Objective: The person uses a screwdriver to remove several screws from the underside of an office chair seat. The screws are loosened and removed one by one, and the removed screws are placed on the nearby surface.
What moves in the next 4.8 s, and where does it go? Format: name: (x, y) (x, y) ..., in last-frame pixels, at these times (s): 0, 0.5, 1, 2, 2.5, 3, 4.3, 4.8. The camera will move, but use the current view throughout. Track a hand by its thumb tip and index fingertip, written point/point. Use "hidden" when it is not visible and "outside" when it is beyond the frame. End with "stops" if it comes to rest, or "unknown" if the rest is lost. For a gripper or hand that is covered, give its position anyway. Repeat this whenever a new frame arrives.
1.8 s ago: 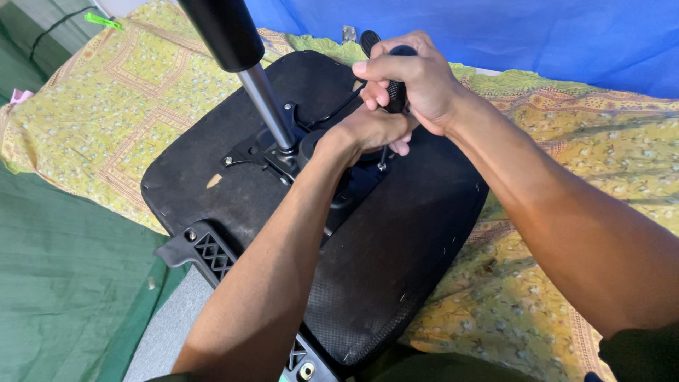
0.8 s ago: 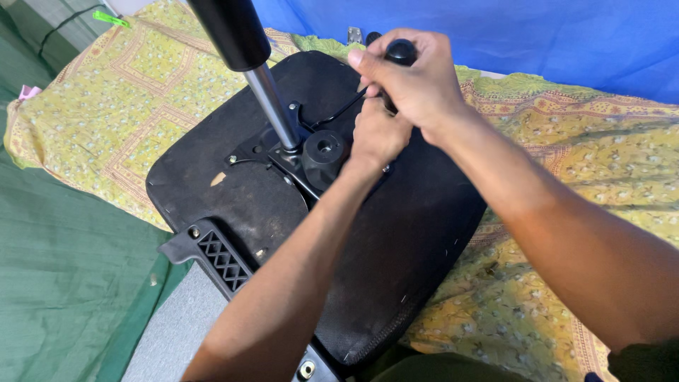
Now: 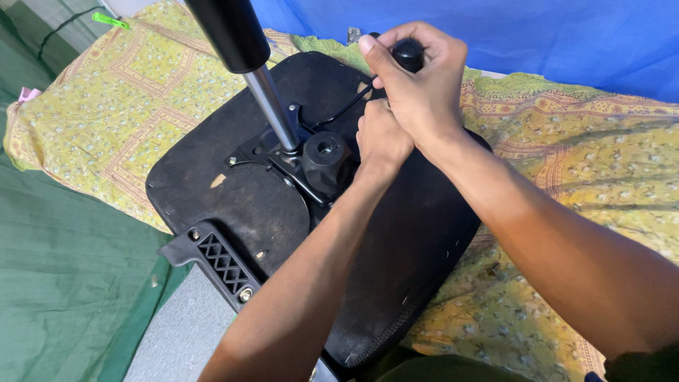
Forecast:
black ribbed-handle screwdriver: (404, 70) (401, 97) (399, 101) (402, 97) (399, 98) (397, 64) (401, 98) (396, 102)
left hand: (424, 105)/(406, 116) (416, 112)/(411, 122) (423, 114)/(414, 120) (419, 114)/(418, 120) (417, 122)/(410, 131) (420, 105)/(404, 112) (422, 118)/(411, 126) (423, 112)/(415, 116)
right hand: (366, 40)/(375, 54) (361, 57)/(386, 84) (365, 54)/(382, 82) (368, 66)/(389, 80) (364, 58)/(379, 86) (354, 42)/(368, 57) (363, 71)/(388, 87) (361, 48)/(380, 85)

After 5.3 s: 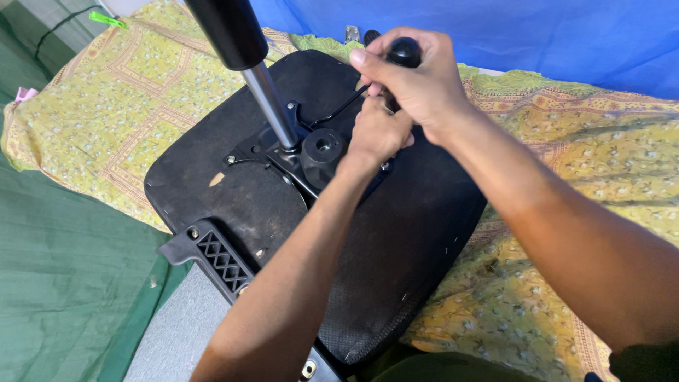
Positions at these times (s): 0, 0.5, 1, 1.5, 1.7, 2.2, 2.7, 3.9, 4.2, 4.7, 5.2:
black ribbed-handle screwdriver: (393, 99) (401, 96) (408, 64) (399, 101) (408, 68) (398, 102) (393, 99) (402, 97) (405, 67) (399, 98) (395, 100)
left hand: (412, 109)/(399, 120) (421, 122)/(405, 131) (427, 114)/(406, 120) (422, 115)/(413, 119) (426, 115)/(409, 115) (420, 124)/(405, 139) (419, 112)/(401, 118) (418, 113)/(415, 127) (425, 117)/(402, 120) (421, 114)/(421, 122) (422, 117)/(415, 115)
right hand: (358, 56)/(368, 66) (366, 63)/(391, 83) (372, 41)/(383, 70) (366, 67)/(383, 83) (370, 37)/(385, 66) (363, 76)/(385, 93) (358, 50)/(379, 82) (372, 67)/(391, 81) (364, 37)/(383, 71) (365, 54)/(385, 80) (360, 54)/(379, 80)

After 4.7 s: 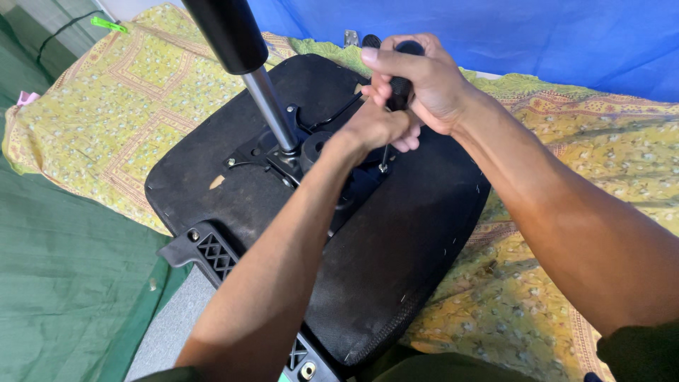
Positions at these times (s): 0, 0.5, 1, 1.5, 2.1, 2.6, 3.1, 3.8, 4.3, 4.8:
black ribbed-handle screwdriver: (399, 98) (395, 100) (394, 92) (401, 99) (396, 99) (399, 62) (399, 96) (400, 93) (394, 97) (392, 89)
left hand: (421, 113)/(420, 122) (421, 117)/(414, 115) (417, 118)/(395, 120) (421, 122)/(401, 145) (415, 118)/(409, 133) (421, 99)/(402, 103) (417, 115)/(413, 127) (417, 114)/(410, 127) (422, 106)/(417, 109) (416, 99)/(402, 113)
right hand: (365, 54)/(385, 80) (360, 54)/(379, 80) (368, 41)/(380, 56) (368, 76)/(391, 89) (363, 58)/(382, 79) (358, 46)/(377, 58) (361, 60)/(378, 80) (364, 54)/(392, 76) (365, 46)/(380, 79) (368, 34)/(378, 45)

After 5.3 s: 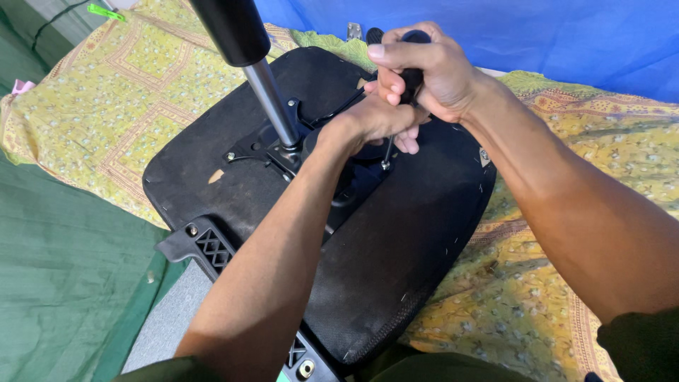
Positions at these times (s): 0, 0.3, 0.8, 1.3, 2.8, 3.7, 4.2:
black ribbed-handle screwdriver: (406, 92) (395, 82) (404, 89) (402, 92) (400, 87) (404, 86) (406, 85)
left hand: (422, 115)/(408, 133) (419, 98)/(400, 107) (424, 110)/(413, 127) (424, 109)/(417, 107) (421, 103)/(408, 120) (421, 100)/(412, 126) (424, 97)/(409, 105)
right hand: (376, 51)/(398, 74) (367, 22)/(379, 43) (366, 48)/(392, 68) (371, 35)/(390, 69) (386, 12)/(392, 53) (392, 2)/(403, 48) (387, 17)/(398, 36)

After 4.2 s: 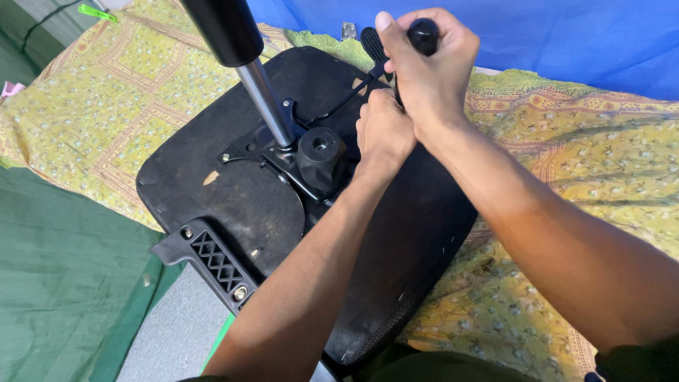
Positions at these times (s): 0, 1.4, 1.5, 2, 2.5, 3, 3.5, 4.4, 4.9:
black ribbed-handle screwdriver: (403, 87) (401, 89) (394, 86) (410, 103) (398, 96) (458, 133) (440, 226) (473, 238) (588, 260)
left hand: (421, 99)/(406, 107) (426, 91)/(416, 104) (418, 113)/(403, 110) (430, 124)/(426, 134) (420, 105)/(415, 114) (397, 193)/(389, 155) (374, 217)/(380, 199) (412, 208)/(411, 199) (452, 209)/(452, 201)
right hand: (385, 20)/(396, 39) (371, 28)/(388, 63) (365, 23)/(372, 42) (374, 51)/(393, 79) (375, 72)/(400, 82) (412, 95)/(421, 96) (380, 223)/(397, 210) (423, 227)/(431, 218) (524, 238)/(537, 241)

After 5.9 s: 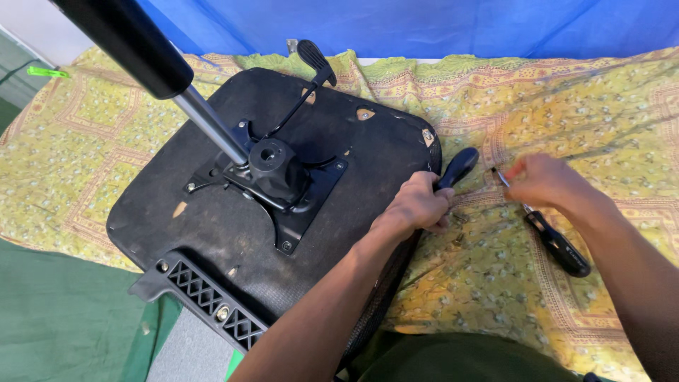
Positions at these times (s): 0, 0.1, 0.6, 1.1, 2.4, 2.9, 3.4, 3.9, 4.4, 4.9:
black ribbed-handle screwdriver: (445, 184) (446, 181) (473, 197) (469, 190) stops
black glossy-handle screwdriver: (541, 226) (545, 230) (551, 153) (532, 18) (433, 22) (428, 39) (434, 32) (440, 29) (446, 8) (438, 25)
left hand: (453, 189)/(444, 187) (451, 187)/(440, 188) (465, 203)/(459, 171) (438, 133)/(429, 113) (426, 130)/(421, 128) (439, 92)/(428, 106) (449, 85)/(442, 73) (448, 87)/(451, 88) (461, 66)/(460, 67) (448, 74)/(453, 66)
right hand: (510, 196)/(509, 177) (525, 227)/(530, 206) (540, 173)/(530, 151) (516, 101)/(522, 68) (413, 42)/(431, 10) (387, 31)/(411, 40) (398, 18)/(413, 39) outside/(431, 25) outside/(427, 6) outside/(421, 16)

